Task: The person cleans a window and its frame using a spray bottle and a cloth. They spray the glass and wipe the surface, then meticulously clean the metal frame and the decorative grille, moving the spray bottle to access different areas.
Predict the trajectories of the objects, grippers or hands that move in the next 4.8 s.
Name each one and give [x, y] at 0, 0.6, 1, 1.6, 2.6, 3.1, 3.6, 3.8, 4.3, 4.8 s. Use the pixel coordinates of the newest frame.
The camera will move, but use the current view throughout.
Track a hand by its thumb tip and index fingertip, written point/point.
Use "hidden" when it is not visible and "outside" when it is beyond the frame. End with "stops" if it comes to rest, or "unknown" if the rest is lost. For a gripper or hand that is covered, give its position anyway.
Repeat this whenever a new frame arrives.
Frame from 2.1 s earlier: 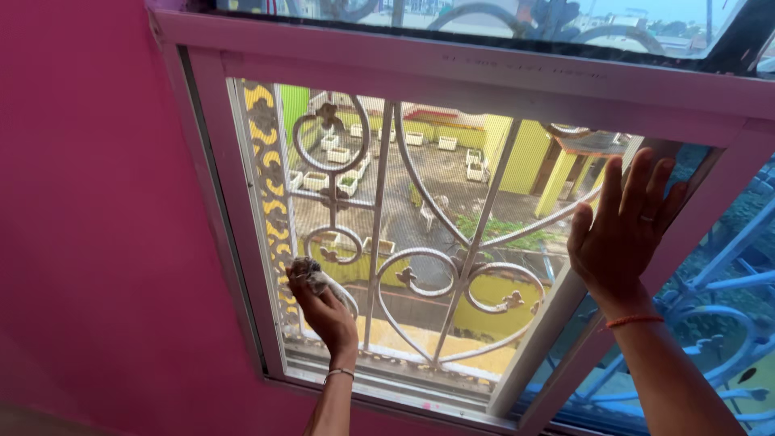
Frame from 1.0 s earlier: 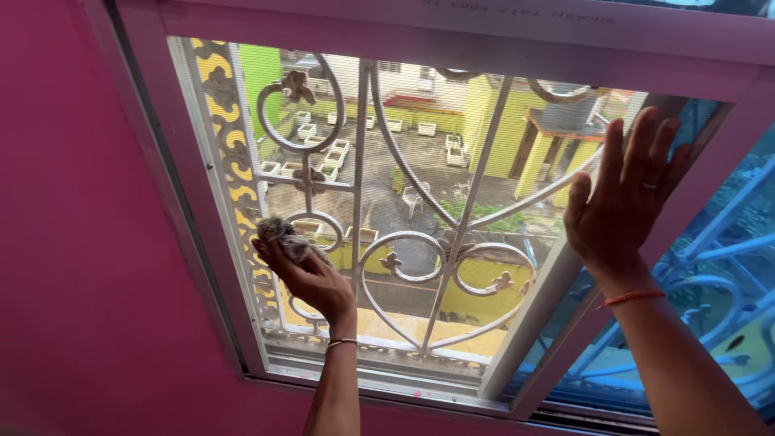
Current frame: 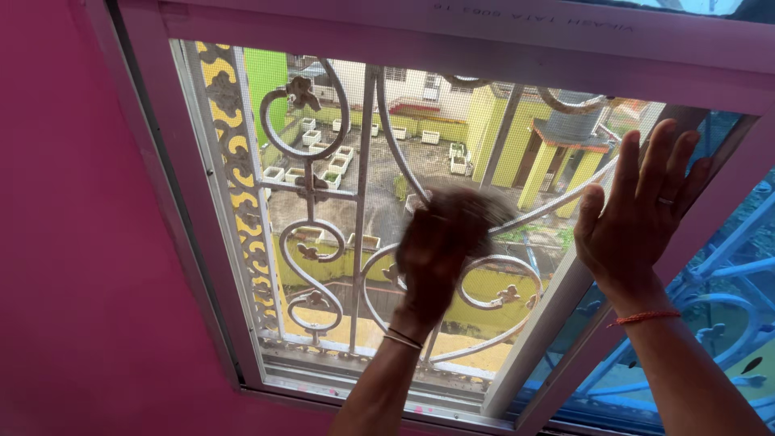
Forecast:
grey cleaning cloth: [466, 216] [493, 247] [441, 217] [286, 199] [373, 193] [275, 285] [289, 367] [289, 342] [327, 290] [445, 156]
left hand: [474, 232]/[482, 211] [493, 264]/[511, 253] [435, 233]/[456, 214] [301, 212]/[277, 185] [368, 212]/[375, 182] [292, 292]/[256, 281] [293, 360]/[293, 368] [291, 335]/[285, 336] [344, 294]/[308, 287] [451, 177]/[453, 136]

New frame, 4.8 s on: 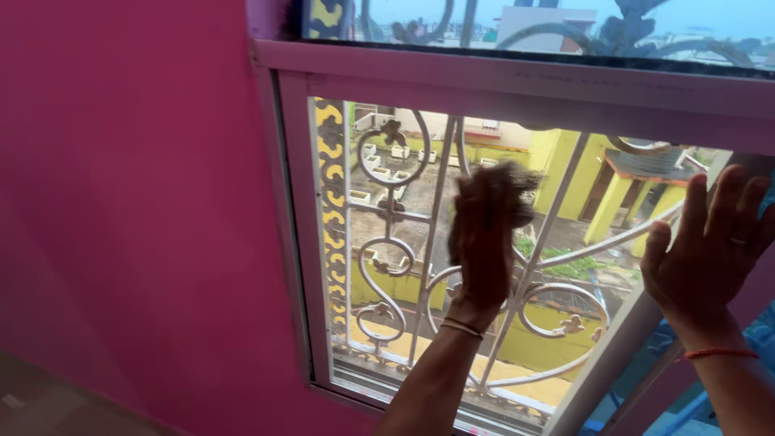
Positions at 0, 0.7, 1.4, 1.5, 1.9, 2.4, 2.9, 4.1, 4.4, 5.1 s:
grey cleaning cloth: [503, 194] [522, 179] [660, 221] [621, 219] [616, 240] [629, 260] [668, 255] outside outside outside
left hand: [507, 212]/[510, 177] [495, 207]/[501, 165] [519, 232]/[505, 176] [522, 230]/[506, 176] [515, 228]/[503, 178] [515, 229]/[503, 179] [510, 229]/[499, 179] [505, 223]/[498, 177] [623, 296]/[651, 252] [677, 285]/[717, 235]
right hand: [662, 224]/[699, 183] [485, 243]/[507, 190] [610, 245]/[645, 207] [560, 248]/[598, 208] [609, 262]/[616, 223] [627, 280]/[633, 245] [633, 276]/[656, 236] [755, 265]/outside [752, 296]/outside [762, 274]/outside

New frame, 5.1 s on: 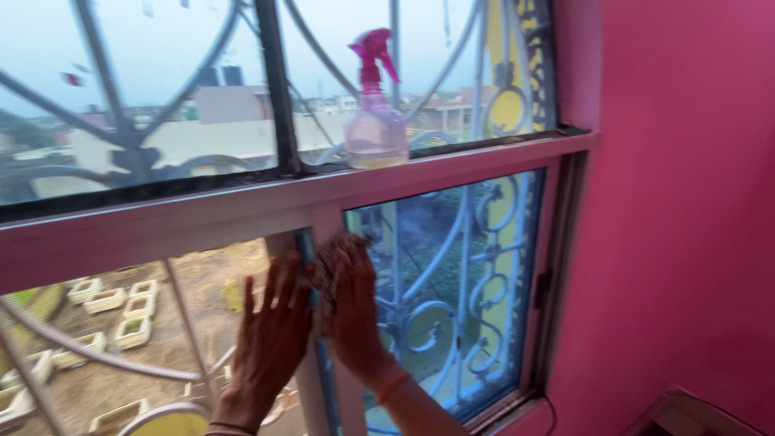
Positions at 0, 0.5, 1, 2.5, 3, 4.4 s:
grey cleaning cloth: [335, 269] [328, 267] [363, 251] [369, 253] [375, 254] [288, 255]
sliding mesh screen panel: [163, 357] [68, 419] outside [435, 322] [432, 322] [417, 329]
left hand: [311, 313]/[309, 265] outside [106, 404]/outside [254, 368]/[234, 331] [285, 362]/[266, 320] [307, 357]/[266, 304]
right hand: [335, 285]/[343, 243] [337, 284]/[339, 243] [356, 268]/[367, 230] [364, 272]/[371, 233] [370, 276]/[375, 235] [294, 285]/[274, 259]

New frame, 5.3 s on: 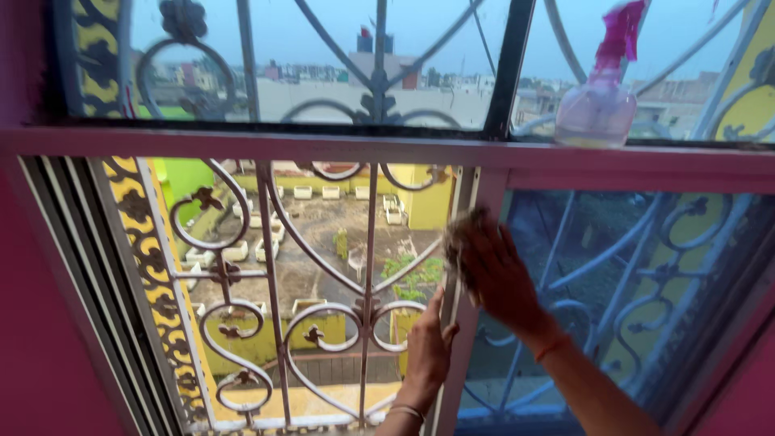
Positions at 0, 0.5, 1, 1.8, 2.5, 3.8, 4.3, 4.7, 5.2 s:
grey cleaning cloth: [467, 245] [476, 164] [455, 161] [428, 153] [458, 207] [467, 309] [468, 350] [487, 250] [459, 281]
left hand: [459, 329]/[439, 285] [394, 186]/[370, 128] [387, 186]/[367, 125] [373, 193]/[367, 133] [371, 199]/[366, 137] [471, 259]/[458, 211] [474, 219]/[447, 179] [472, 220]/[460, 173] [334, 136]/[313, 85]
right hand: [468, 274]/[462, 248] [461, 174]/[474, 147] [454, 174]/[464, 138] [436, 189]/[428, 144] [471, 221]/[463, 196] [453, 321]/[474, 292] [461, 353]/[476, 324] [480, 255]/[499, 223] [449, 305]/[447, 293]

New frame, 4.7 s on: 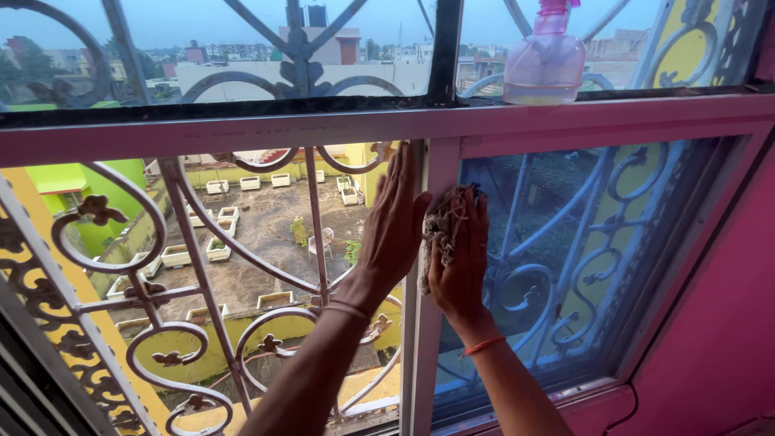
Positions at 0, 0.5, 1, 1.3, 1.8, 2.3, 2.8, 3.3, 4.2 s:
grey cleaning cloth: [446, 226] [419, 263] [424, 229] [416, 309] [413, 303] [409, 295] [427, 237] [458, 225] [530, 176]
left hand: [426, 195]/[408, 143] [249, 109]/[212, 45] [241, 106]/[218, 52] [233, 105]/[213, 49] [240, 102]/[218, 49] [236, 102]/[215, 47] [236, 102]/[213, 47] [236, 100]/[213, 47] [233, 99]/[213, 54]
right hand: [438, 232]/[455, 196] [411, 290]/[408, 277] [416, 256]/[408, 239] [418, 329]/[405, 318] [416, 324]/[407, 312] [417, 315]/[400, 302] [425, 262]/[411, 243] [468, 244]/[466, 233] [525, 180]/[541, 146]

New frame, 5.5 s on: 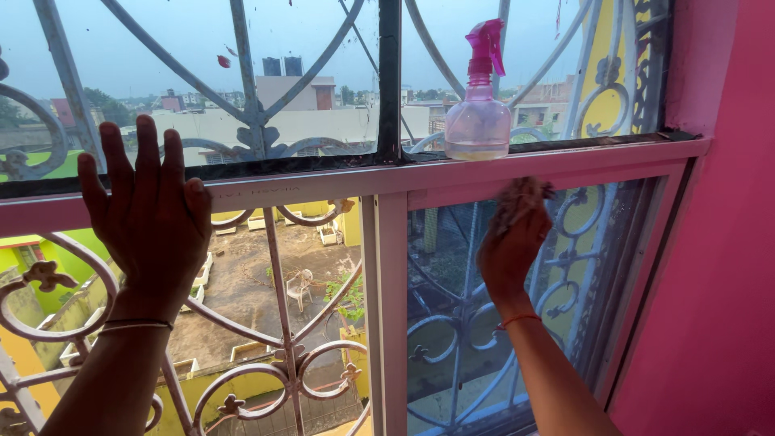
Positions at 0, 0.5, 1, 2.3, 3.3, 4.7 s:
grey cleaning cloth: [518, 206] [462, 241] [436, 268] [446, 244] [488, 211] [468, 249]
left hand: [186, 180]/[174, 145] [180, 182]/[168, 145] [180, 177]/[170, 136] [177, 179]/[167, 140] [203, 181]/[165, 131] [350, 201]/[331, 155]
right hand: [503, 212]/[521, 182] [452, 247]/[456, 223] [432, 290]/[434, 274] [449, 256]/[445, 236] [475, 227]/[488, 195] [458, 265]/[464, 235]

